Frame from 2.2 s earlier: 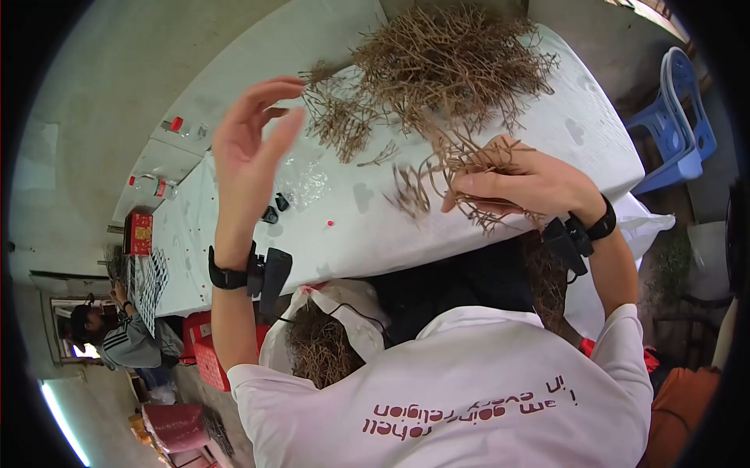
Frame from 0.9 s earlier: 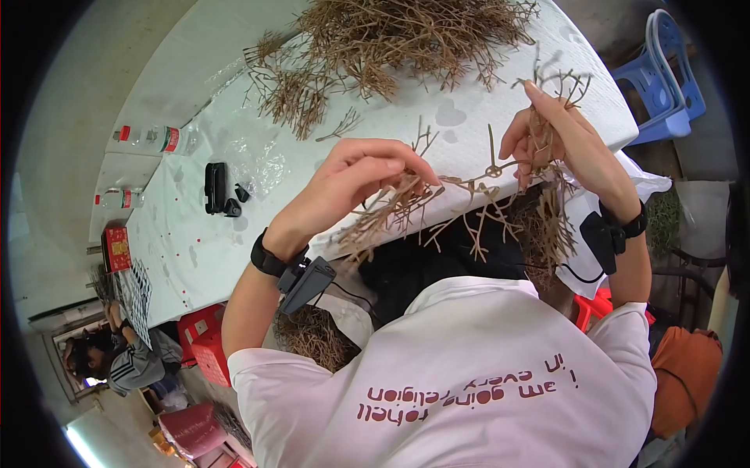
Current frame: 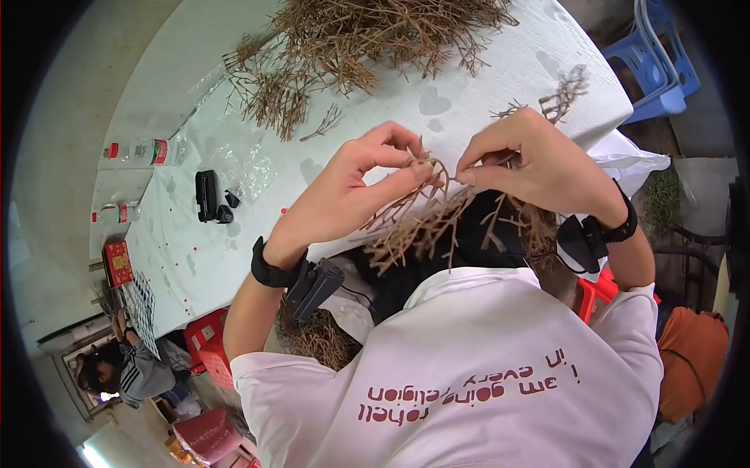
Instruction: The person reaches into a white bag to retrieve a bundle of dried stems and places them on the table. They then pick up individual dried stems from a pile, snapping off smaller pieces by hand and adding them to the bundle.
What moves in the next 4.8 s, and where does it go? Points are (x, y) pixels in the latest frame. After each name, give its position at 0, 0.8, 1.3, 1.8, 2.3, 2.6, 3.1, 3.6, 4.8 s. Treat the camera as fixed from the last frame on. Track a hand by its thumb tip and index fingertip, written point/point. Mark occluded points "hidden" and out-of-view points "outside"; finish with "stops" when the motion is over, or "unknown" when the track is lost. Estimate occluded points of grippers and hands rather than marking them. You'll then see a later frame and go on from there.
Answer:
branched brown dried stem: (466, 199) (476, 197) (482, 208) (483, 210) (468, 189) (467, 200) (470, 197) (508, 176) (497, 208)
bundle of snapped stem pieces: hidden hidden hidden hidden hidden hidden hidden (291, 181) (374, 212)
left hand: (423, 179)/(429, 180) (428, 192)/(415, 200) (409, 205)/(394, 221) (389, 224)/(381, 236) (395, 182)/(392, 183) (399, 193)/(403, 188) (404, 190)/(399, 189) (311, 185)/(311, 185) (403, 212)/(402, 214)
right hand: (477, 180)/(467, 167) (461, 192)/(469, 189) (475, 199)/(479, 196) (479, 209)/(474, 205) (434, 182)/(434, 177) (429, 191)/(438, 182) (441, 191)/(451, 190) (486, 165)/(498, 176) (463, 198)/(486, 204)

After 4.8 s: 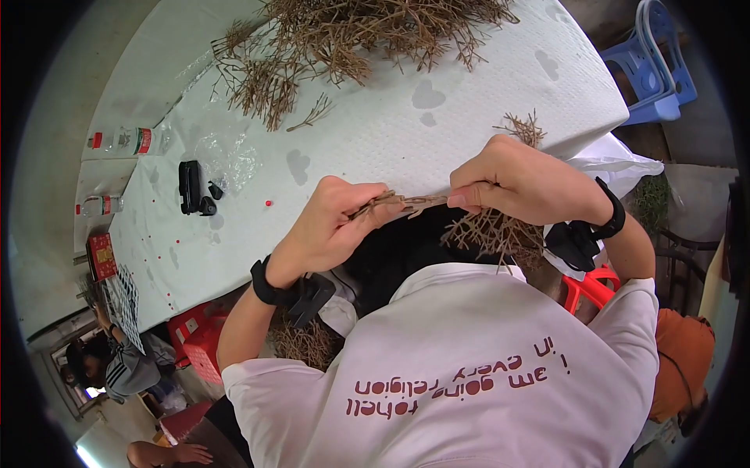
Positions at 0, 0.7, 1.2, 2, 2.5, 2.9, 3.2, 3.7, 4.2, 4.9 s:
branched brown dried stem: (492, 208) (485, 168) (480, 164) (508, 130) (482, 138) (473, 153) (466, 163) (466, 162) (466, 167) (538, 115)
bundle of snapped stem pieces: (363, 208) (354, 146) (390, 146) (312, 161) (407, 139) (361, 130) (381, 147) (399, 137) (401, 143) (250, 154)
left hand: (394, 210)/(392, 211) (369, 124)/(380, 140) (424, 155)/(413, 159) (325, 157)/(322, 149) (451, 153)/(430, 146) (403, 136)/(386, 138) (407, 144)/(382, 143) (440, 148)/(427, 152) (433, 162)/(420, 157) (291, 164)/(284, 132)
right hand: (457, 197)/(480, 204) (462, 119)/(491, 151) (434, 114)/(454, 136) (479, 74)/(495, 110) (469, 76)/(471, 115) (463, 106)/(436, 122) (453, 146)/(439, 142) (446, 128)/(426, 117) (451, 115)/(432, 90) (505, 107)/(521, 141)

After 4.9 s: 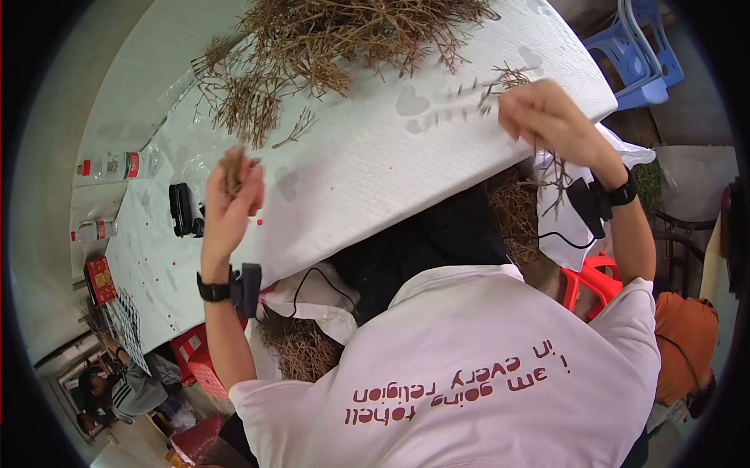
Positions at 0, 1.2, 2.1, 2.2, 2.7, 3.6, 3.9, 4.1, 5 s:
branched brown dried stem: (525, 117) (469, 130) (517, 112) (483, 112) (465, 138) (473, 131) (457, 134) (452, 123) (513, 193)
bundle of snapped stem pieces: (237, 175) (411, 156) (324, 185) (360, 161) (402, 154) (351, 161) (401, 157) (416, 165) (420, 238)
left hand: (278, 183)/(269, 151) (427, 157)/(427, 143) (361, 182)/(347, 174) (416, 185)/(388, 171) (440, 154)/(422, 146) (408, 190)/(373, 164) (463, 185)/(418, 155) (462, 181)/(427, 157) (415, 238)/(401, 228)
right hand: (490, 112)/(509, 144) (433, 167)/(425, 135) (477, 62)/(479, 87) (448, 78)/(467, 86) (418, 106)/(430, 129) (438, 112)/(445, 126) (429, 115)/(431, 126) (428, 116)/(429, 119) (456, 203)/(453, 198)

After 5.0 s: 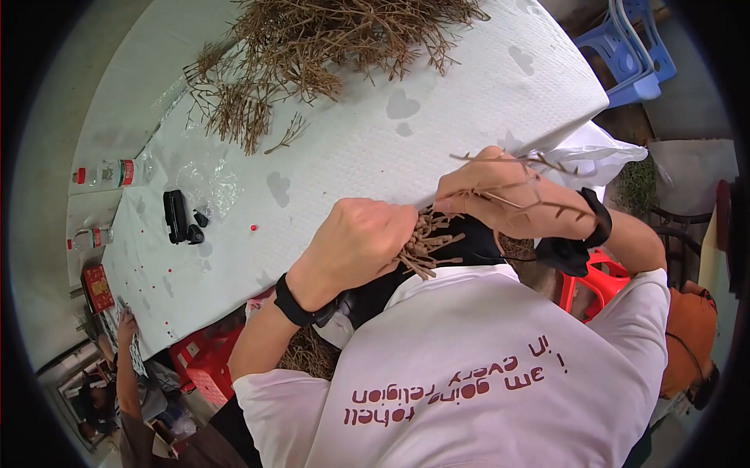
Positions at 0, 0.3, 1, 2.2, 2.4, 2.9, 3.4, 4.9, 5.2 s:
branched brown dried stem: (504, 193) (527, 200) (570, 113) hidden hidden hidden hidden hidden hidden
bundle of snapped stem pieces: (412, 240) (414, 235) (312, 213) (300, 369) (303, 351) hidden hidden hidden hidden
branched brown dried stem: (231, 103) (231, 103) (231, 103) (231, 103) (231, 103) (231, 103) (233, 98) (392, 155) (445, 147)
left hand: (407, 240)/(393, 231) (397, 235)/(385, 231) (344, 187)/(334, 196) (285, 363)/(280, 359) (275, 355)/(249, 371) (272, 315)/(262, 311) (247, 91)/(237, 80) (320, 193)/(303, 177) (336, 206)/(320, 202)
right hand: (447, 205)/(443, 200) (459, 196)/(458, 198) (513, 130)/(508, 142) (467, 222)/(472, 216) (462, 224)/(465, 216) (442, 207)/(445, 197) (419, 241)/(427, 230) (411, 89)/(389, 84) (489, 92)/(476, 85)

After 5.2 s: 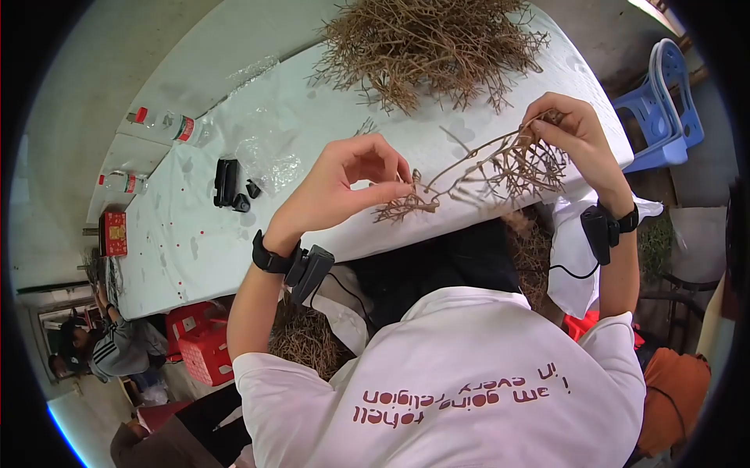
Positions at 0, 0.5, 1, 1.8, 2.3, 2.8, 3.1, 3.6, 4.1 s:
branched brown dried stem: (498, 166) (450, 180) (456, 193) (466, 203) (474, 177) (478, 169) (482, 155) (523, 131) (465, 162)
bundle of snapped stem pieces: hidden hidden hidden hidden (360, 185) (432, 211) (414, 194) (303, 205) (367, 151)
left hand: (408, 192)/(394, 186) (433, 156)/(427, 147) (432, 207)/(436, 207) (427, 217)/(414, 218) (386, 201)/(368, 199) (442, 212)/(436, 196) (429, 199)/(419, 197) (312, 202)/(307, 210) (402, 148)/(386, 164)
right hand: (536, 131)/(527, 124) (453, 186)/(436, 159) (445, 199)/(449, 192) (459, 218)/(470, 213) (469, 165)/(489, 169) (453, 187)/(473, 198) (447, 176)/(468, 187) (531, 123)/(531, 129) (468, 175)/(461, 167)

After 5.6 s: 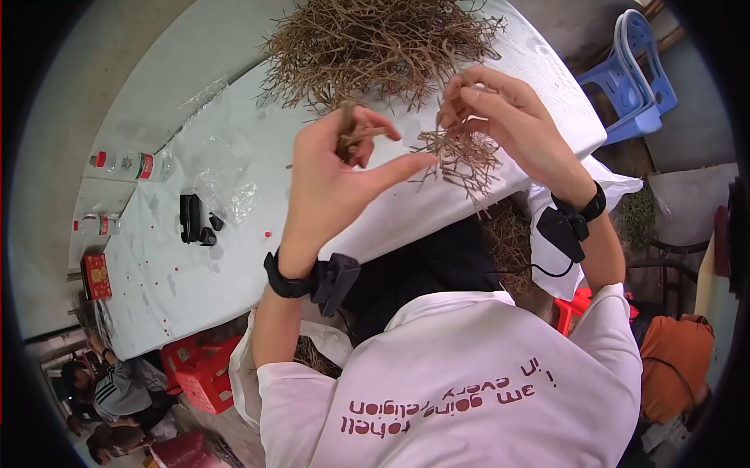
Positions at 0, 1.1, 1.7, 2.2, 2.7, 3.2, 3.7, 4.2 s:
branched brown dried stem: (462, 150) (427, 172) (423, 151) (430, 151) (421, 129) (467, 99) (467, 113) (461, 131)
bundle of snapped stem pieces: (350, 133) (364, 148) (346, 173) (368, 185) (359, 182) (428, 241) (343, 167) (380, 133)
left hand: (423, 156)/(387, 149) (404, 151)/(386, 142) (374, 178)/(362, 176) (397, 176)/(388, 175) (382, 162)/(389, 179) (436, 222)/(438, 237) (405, 163)/(369, 174) (424, 136)/(404, 113)
right hand: (472, 88)/(446, 92) (422, 130)/(407, 118) (398, 160)/(401, 148) (381, 141)/(385, 143) (380, 117)/(388, 121) (491, 19)/(475, 26) (498, 34)/(488, 62) (496, 36)/(496, 64)

